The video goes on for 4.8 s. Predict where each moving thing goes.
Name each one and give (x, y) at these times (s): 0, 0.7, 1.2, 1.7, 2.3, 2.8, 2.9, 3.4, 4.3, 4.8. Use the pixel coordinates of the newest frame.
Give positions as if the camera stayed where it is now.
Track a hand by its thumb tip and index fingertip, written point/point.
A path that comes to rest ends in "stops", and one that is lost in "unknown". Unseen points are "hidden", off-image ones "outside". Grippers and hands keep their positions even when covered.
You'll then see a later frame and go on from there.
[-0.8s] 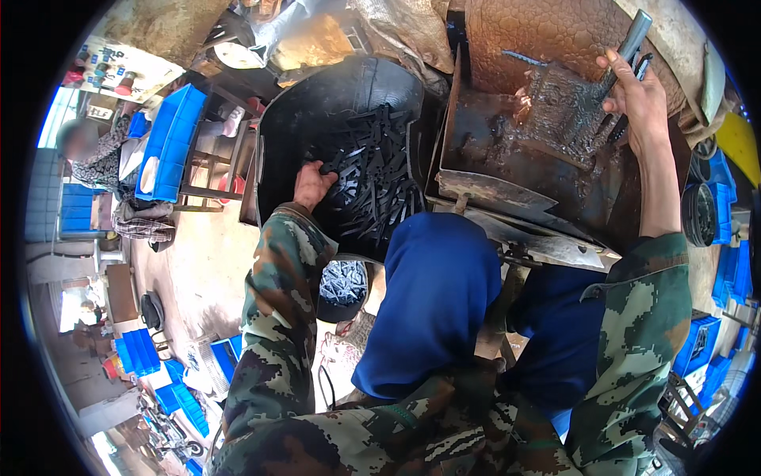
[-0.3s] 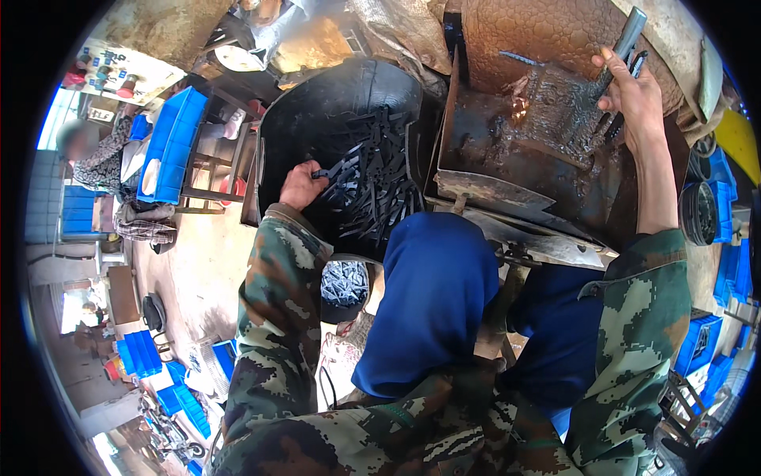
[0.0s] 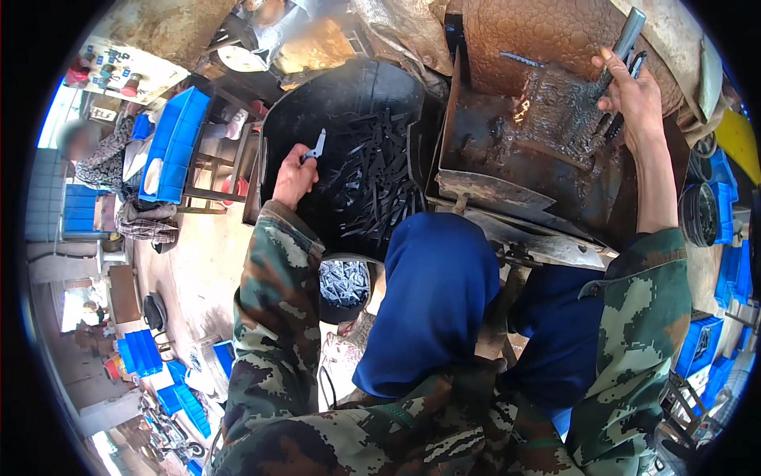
metal grinding jig with lever handle: (592, 95) (591, 95) (588, 93) (592, 90) (609, 73) (611, 78) (608, 80) (607, 77) (604, 130) (564, 213)
bunch of dark scissor blanks: (314, 151) (331, 137) (340, 173) (450, 114) (556, 82) (622, 71) (620, 73) (606, 68) (601, 66) (558, 96)
bunch of ground scissor blades: (625, 95) (622, 97) (617, 93) (625, 71) (633, 56) (635, 64) (635, 65) (636, 73) (638, 125) (643, 142)
left hand: (315, 164)/(314, 164) (340, 150)/(344, 142) (341, 189)/(348, 183) (431, 120)/(449, 129) (610, 70)/(624, 82) (610, 85)/(606, 72) (611, 88)/(606, 73) (603, 79)/(600, 74) (602, 83)/(595, 84) (547, 107)/(534, 106)
right hand: (602, 50)/(596, 59) (602, 49)/(596, 61) (597, 49)/(595, 57) (594, 48)/(592, 55) (607, 63)/(598, 61) (617, 64)/(608, 56) (616, 64)/(608, 55) (615, 65)/(604, 54) (609, 110)/(607, 107) (572, 262)/(560, 236)

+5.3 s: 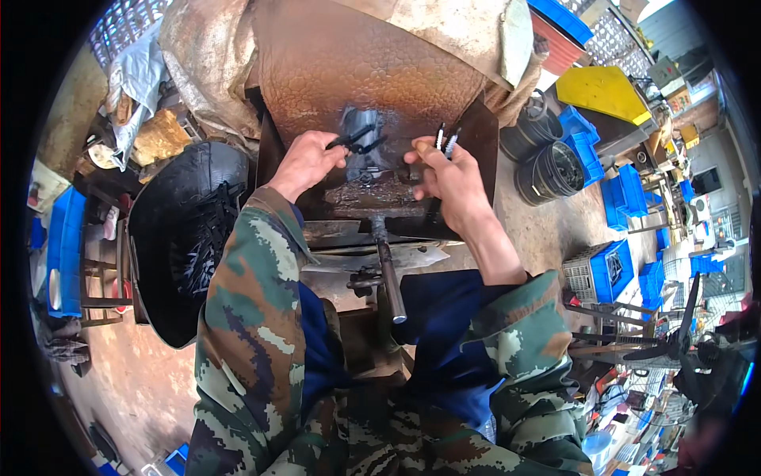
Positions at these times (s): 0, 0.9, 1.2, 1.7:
bunch of dark scissor blanks: (351, 140) (348, 145) (350, 161) (348, 147)
bunch of ground scissor blades: (444, 149) (437, 164) (445, 169) (462, 180)
single steel scissor blade: (371, 180) (403, 143) (414, 147) (443, 157)
left hand: (342, 154)/(342, 158) (334, 155)/(337, 163) (338, 171)/(343, 172) (339, 156)/(337, 159)
right hand: (415, 147)/(411, 148) (417, 138)/(413, 143) (440, 136)/(433, 145) (473, 136)/(456, 146)

